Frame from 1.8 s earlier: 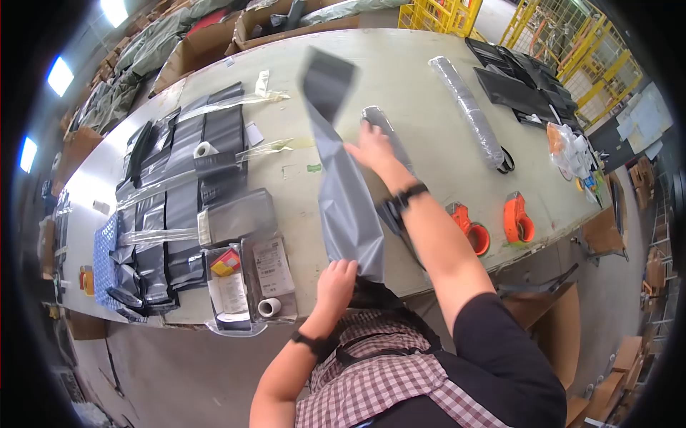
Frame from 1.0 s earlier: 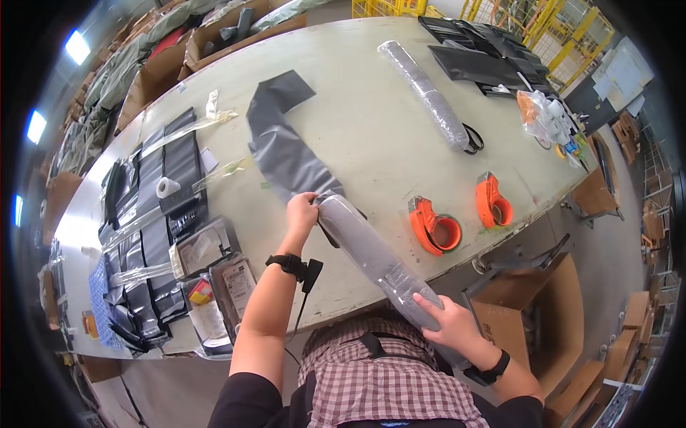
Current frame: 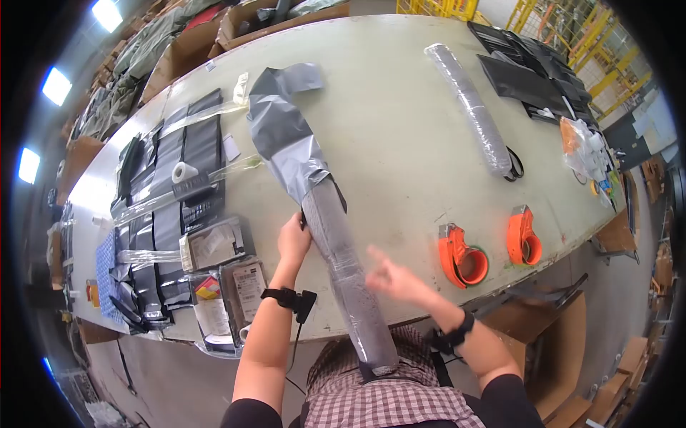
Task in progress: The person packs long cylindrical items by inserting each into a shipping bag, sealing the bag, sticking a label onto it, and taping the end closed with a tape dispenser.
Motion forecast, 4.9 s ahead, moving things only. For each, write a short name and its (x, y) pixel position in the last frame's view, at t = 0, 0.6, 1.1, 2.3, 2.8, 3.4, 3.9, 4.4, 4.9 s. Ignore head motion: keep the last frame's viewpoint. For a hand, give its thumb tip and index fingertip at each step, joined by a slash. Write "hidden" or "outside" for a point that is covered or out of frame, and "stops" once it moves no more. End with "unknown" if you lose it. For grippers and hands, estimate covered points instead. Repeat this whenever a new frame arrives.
gray plastic shipping bag: (284, 134) (331, 225) (330, 212) (310, 226) (312, 235) (329, 236) (331, 239) stops
plastic-wrapped gray roll: (348, 278) (372, 343) hidden hidden hidden hidden hidden hidden hidden
small white paper slip: hidden hidden hidden (209, 240) (380, 337) (352, 330) hidden hidden hidden
left hand: (307, 220)/(305, 214) (342, 347)/(341, 340) (354, 324)/(349, 320) (209, 250)/(206, 247) (347, 324)/(342, 323) (339, 316)/(339, 312) (341, 323)/(330, 312) (372, 326)/(373, 322) (325, 375)/(325, 367)
right hand: (367, 281)/(371, 250) (397, 333)/(398, 328) (389, 313)/(396, 315) (366, 350)/(357, 339) (385, 347)/(388, 355) (362, 336)/(362, 340) (365, 326)/(361, 333) (382, 314)/(381, 320) (396, 315)/(391, 313)

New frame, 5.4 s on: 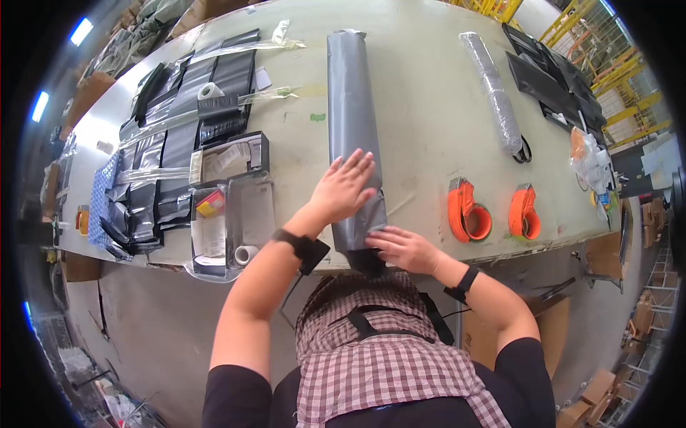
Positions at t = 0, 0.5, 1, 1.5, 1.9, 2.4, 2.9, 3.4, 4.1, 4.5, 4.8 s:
gray plastic shipping bag: (355, 141) (362, 150) (363, 144) (341, 173) (337, 150) (337, 150) (337, 150) (337, 150) (337, 150) (354, 172) (354, 205)
orange tape dispenser: (467, 212) (467, 212) (467, 212) (467, 212) (467, 212) (467, 212) (467, 212) (467, 212) (467, 212) (460, 203) (450, 205)
white printed shipping label: (256, 214) (256, 214) (256, 214) (256, 214) (259, 208) (330, 197) (320, 198) (327, 218) (359, 159) (354, 163) (350, 221)
left hand: (369, 192)/(373, 167) (360, 227)/(355, 223) (378, 206)/(366, 179) (266, 211)/(253, 210) (262, 205)/(252, 214) (307, 242)/(310, 238) (319, 244)/(322, 243) (331, 243)/(331, 242) (283, 315)/(281, 314) (367, 182)/(363, 150) (365, 248)/(356, 210)
right hand: (387, 260)/(380, 253) (395, 193)/(398, 196) (381, 188)/(395, 160) (337, 226)/(364, 182) (333, 236)/(324, 223) (338, 184)/(337, 188) (331, 184)/(333, 187) (333, 239)/(337, 236) (387, 180)/(361, 163) (461, 210)/(464, 209) (441, 236)/(454, 231)

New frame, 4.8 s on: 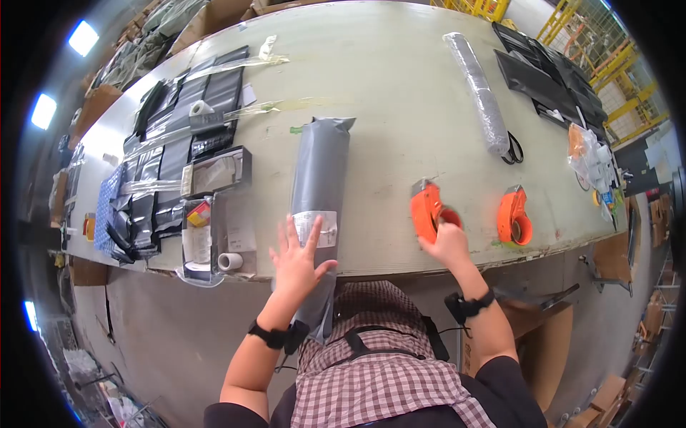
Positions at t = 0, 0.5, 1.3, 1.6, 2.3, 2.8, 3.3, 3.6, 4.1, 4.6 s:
gray plastic shipping bag: (319, 214) (311, 235) (311, 235) (337, 221) (340, 235) (321, 242) (321, 241) (321, 241) (319, 232) (315, 231)
orange tape dispenser: (433, 212) (337, 326) (364, 326) (363, 305) (370, 308) (369, 308) (362, 306) (360, 302) (357, 308) (362, 312)
white printed shipping label: (315, 229) (307, 235) (307, 235) (338, 229) (344, 235) (320, 242) (324, 241) (324, 241) (318, 235) (308, 213)
left hand: (331, 256)/(319, 218) (293, 306)/(300, 302) (247, 298)/(248, 301) (313, 297)/(304, 290) (291, 291)/(296, 293) (277, 306)/(271, 313) (229, 323)/(227, 321) (327, 362)/(336, 342) (324, 331)/(289, 289) (290, 301)/(318, 297)
right hand: (416, 244)/(431, 239) (357, 360)/(356, 338) (386, 345)/(382, 336) (359, 314)/(378, 307) (366, 319)/(384, 312) (364, 320)/(383, 309) (359, 322)/(377, 305) (352, 319)/(370, 303) (347, 320)/(371, 311) (359, 321)/(376, 322)

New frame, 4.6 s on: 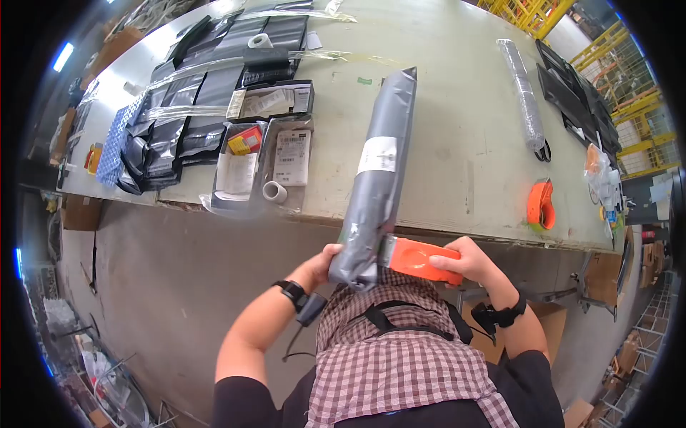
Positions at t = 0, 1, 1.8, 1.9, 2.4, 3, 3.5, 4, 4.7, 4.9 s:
gray plastic shipping bag: (378, 174) (400, 176) (449, 159) (455, 163) (502, 38) hidden hidden hidden hidden hidden
plastic-wrapped gray roll: (525, 92) (525, 92) (525, 92) (525, 92) (525, 92) (503, 75) (433, 147) (456, 108) stops
gray plastic shipping bag: hidden hidden hidden hidden hidden hidden (222, 78) (194, 100) (363, 74) (408, 112)
orange tape dispenser: (420, 260) (393, 254) (493, 191) stops
left hand: (344, 242)/(368, 244) (354, 259)/(341, 236) (436, 222)/(426, 222) (440, 192)/(423, 197) (462, 95)/(457, 96) (235, 152)/(237, 158) (204, 131)/(206, 120) (150, 156)/(148, 148) (349, 214)/(350, 197) (389, 203)/(396, 189)
right hand: (433, 261)/(439, 268) (397, 255)/(413, 259) (456, 239)/(459, 217) (465, 243)/(467, 217) (553, 65)/(532, 59) (495, 89)/(516, 81) (433, 199)/(461, 163) (337, 149)/(326, 160) (376, 46)/(381, 24) (434, 124)/(462, 100)

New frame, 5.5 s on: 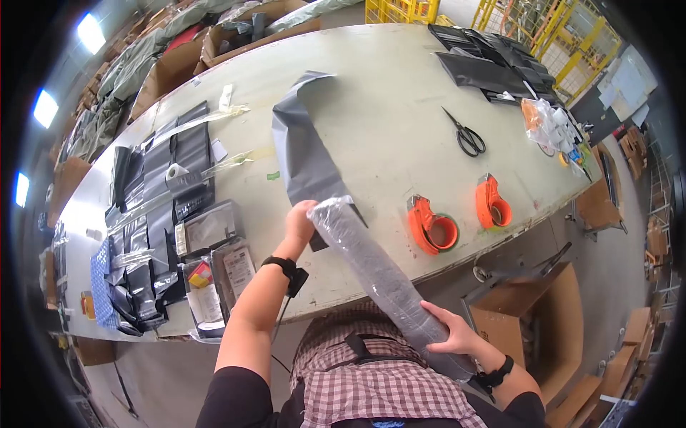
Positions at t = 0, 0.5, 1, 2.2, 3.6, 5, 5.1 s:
plastic-wrapped gray roll: (386, 287) (364, 267) (326, 263) hidden hidden hidden hidden
gray plastic shipping bag: (302, 155) (308, 125) (288, 140) (316, 180) (298, 191) (307, 191) (306, 192)
left hand: (317, 213)/(318, 207) (310, 205)/(311, 201) (296, 223)/(297, 221) (340, 282)/(334, 283) (202, 236)/(200, 235) (339, 275)/(340, 268) (345, 276)/(344, 267)
right hand: (430, 347)/(424, 302) (382, 309)/(386, 261) (328, 230)/(340, 212) (348, 275)/(347, 272) (342, 294)/(323, 289) (358, 271)/(368, 276) (358, 272)/(369, 278)

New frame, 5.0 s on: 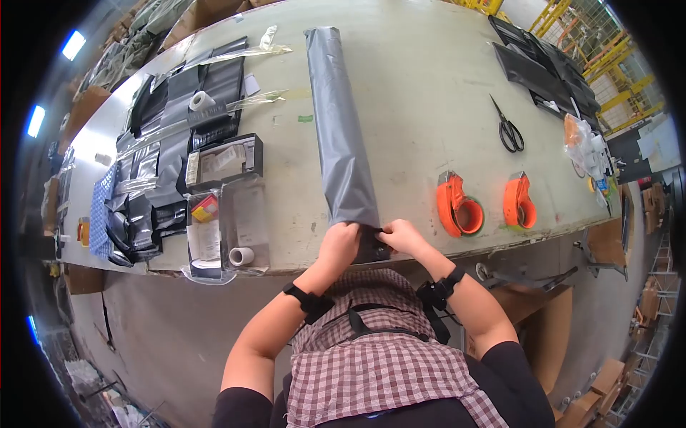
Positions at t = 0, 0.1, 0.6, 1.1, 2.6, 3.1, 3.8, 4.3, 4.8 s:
gray plastic shipping bag: (341, 139) (341, 140) (341, 143) (339, 144) (338, 147) (333, 158) (332, 167) (329, 173) (340, 157)
white printed shipping label: (250, 215) (250, 215) (250, 215) (250, 215) (250, 215) (250, 215) (251, 216) (330, 160) (377, 116)
left hand: (355, 235)/(357, 228) (362, 237)/(363, 228) (377, 249)/(375, 246) (251, 370)/(249, 364) (362, 213)/(341, 179) (267, 210)/(247, 207) (248, 206)/(243, 217) (302, 211)/(308, 232) (364, 212)/(365, 199)
right hand: (375, 235)/(384, 243) (376, 236)/(385, 245) (381, 231)/(373, 240) (396, 230)/(389, 211) (366, 174)/(386, 167) (336, 218)/(343, 179) (337, 237)/(336, 200) (327, 228)/(316, 229) (383, 128)/(393, 111)

